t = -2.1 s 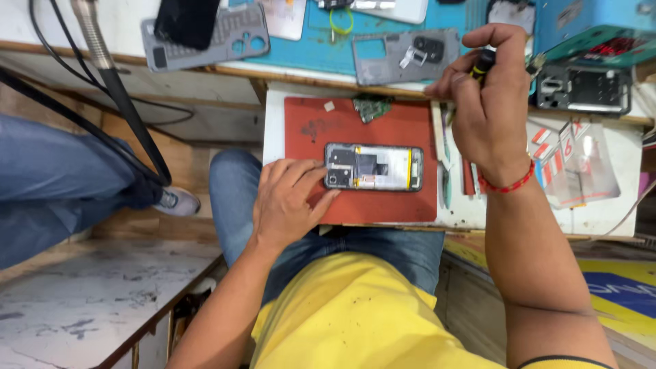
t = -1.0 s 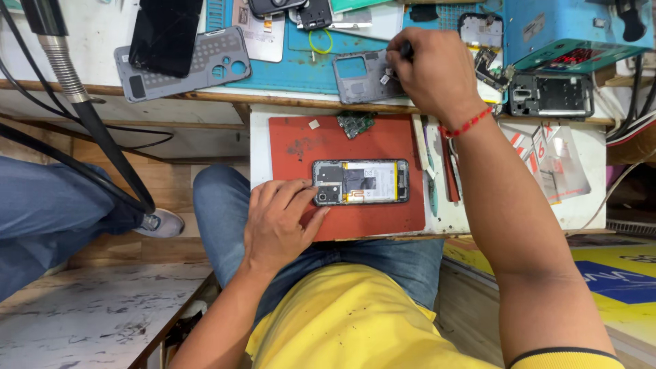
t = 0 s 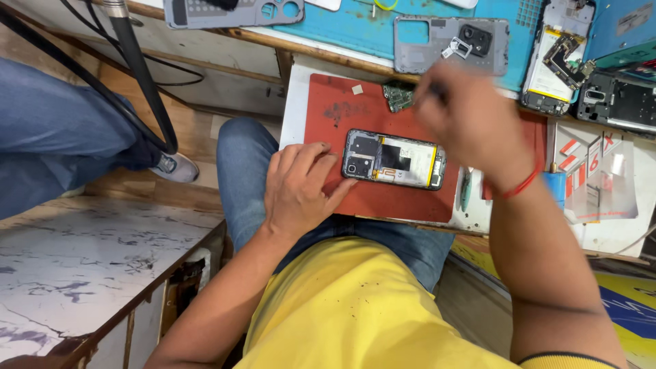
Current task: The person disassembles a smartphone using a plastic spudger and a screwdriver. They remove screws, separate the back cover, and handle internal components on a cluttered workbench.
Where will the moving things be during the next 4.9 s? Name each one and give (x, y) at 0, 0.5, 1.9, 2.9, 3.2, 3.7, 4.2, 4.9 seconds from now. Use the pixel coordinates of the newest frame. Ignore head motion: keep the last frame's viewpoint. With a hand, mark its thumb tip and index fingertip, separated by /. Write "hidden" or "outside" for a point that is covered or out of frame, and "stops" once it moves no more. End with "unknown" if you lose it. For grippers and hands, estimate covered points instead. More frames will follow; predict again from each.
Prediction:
yellow and black screwdriver: (438, 90) (360, 170) (358, 185) (405, 156) (405, 158) (404, 159) stops
right hand: (422, 101)/(424, 99) (349, 174)/(353, 167) (352, 180)/(348, 171) (397, 157)/(445, 146) (394, 162)/(439, 150) (392, 162)/(436, 151) (392, 164)/(436, 157) (389, 166)/(431, 159)

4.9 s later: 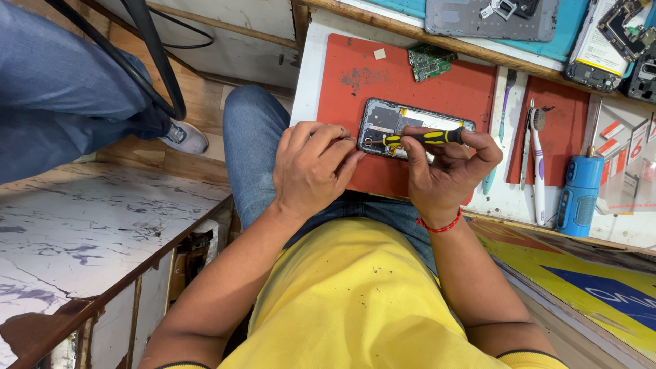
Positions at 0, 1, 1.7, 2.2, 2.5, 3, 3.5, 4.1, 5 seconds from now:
yellow and black screwdriver: (424, 137) (395, 152) (381, 142) (372, 136) (370, 135) (368, 135) outside hidden hidden
right hand: (408, 141)/(457, 133) (376, 154)/(404, 158) (373, 151)/(379, 127) (379, 135)/(387, 109) (384, 137)/(383, 112) (376, 148)/(377, 120) outside outside (391, 157)/(399, 149)

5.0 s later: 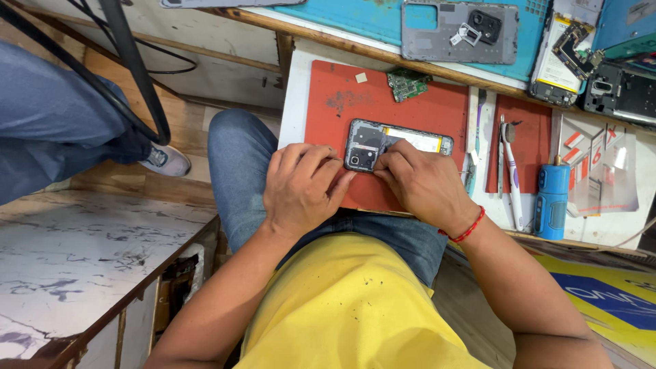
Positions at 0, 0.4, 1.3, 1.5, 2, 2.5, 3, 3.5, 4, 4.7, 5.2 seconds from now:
yellow and black screwdriver: hidden hidden (434, 186) (408, 195) (425, 183) (415, 181) (400, 169) (386, 165) (382, 166) (478, 98) (488, 24)
right hand: (377, 172)/(384, 165) (375, 170)/(383, 165) (440, 182)/(467, 168) (398, 198)/(425, 188) (405, 180)/(450, 190) (398, 178)/(439, 190) (388, 172)/(414, 168) (393, 177)/(397, 155) (392, 175)/(399, 162) (477, 102)/(488, 88) (467, 30)/(468, 26)

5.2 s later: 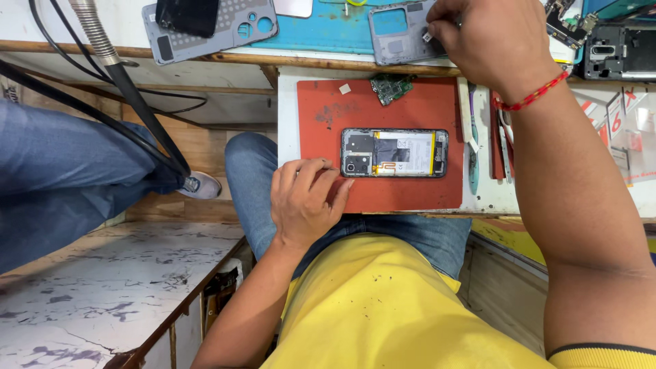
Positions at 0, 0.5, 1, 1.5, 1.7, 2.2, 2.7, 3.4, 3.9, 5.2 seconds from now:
yellow and black screwdriver: (458, 21) hidden hidden hidden hidden (396, 88) (386, 103) (379, 115) (366, 115) (452, 23)
right hand: (439, 30)/(439, 26) (434, 30)/(440, 30) (366, 125)/(370, 118) (352, 132)/(354, 127) (356, 132)/(351, 129) (378, 96)/(373, 81) (376, 106)/(407, 87) (370, 124)/(398, 107) (354, 128)/(374, 111) (444, 29)/(446, 29)

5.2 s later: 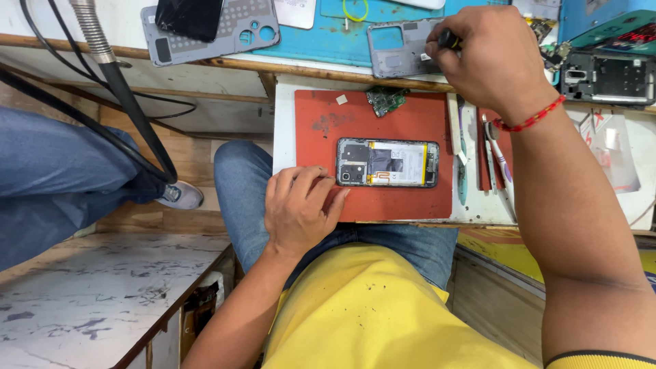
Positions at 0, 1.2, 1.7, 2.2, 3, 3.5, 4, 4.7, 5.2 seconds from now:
yellow and black screwdriver: (448, 40) (383, 161) (375, 172) (384, 173) (408, 154) (405, 161) (393, 158) (370, 165) (377, 159)
right hand: (440, 45)/(442, 46) (380, 166)/(380, 158) (378, 173)/(370, 162) (386, 172)/(372, 163) (395, 161)/(437, 147) (391, 166)/(430, 162) (369, 164)/(401, 158) (381, 165)/(379, 148) (377, 162)/(383, 145)

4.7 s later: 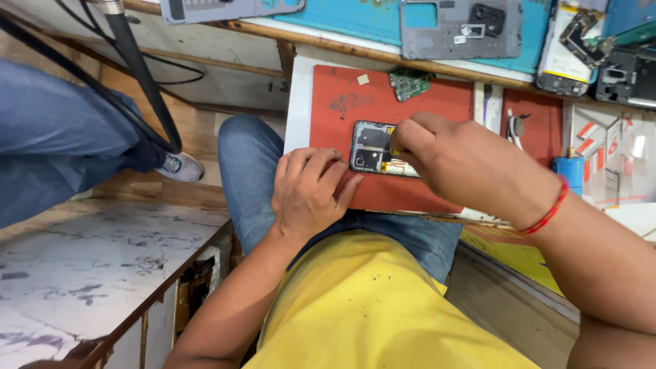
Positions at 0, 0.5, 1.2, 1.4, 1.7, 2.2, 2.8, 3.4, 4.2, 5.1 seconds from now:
yellow and black screwdriver: (394, 152) (401, 146) (527, 59) (545, 7) hidden hidden hidden hidden (511, 126) (501, 147)
right hand: (406, 152)/(406, 134) (402, 149)/(411, 132) (519, 53)/(534, 25) (514, 7)/(514, 10) (461, 27)/(463, 26) (458, 28)/(466, 28) (452, 147)/(458, 142) (458, 151)/(455, 143) (497, 124)/(551, 126) (482, 146)/(529, 158)

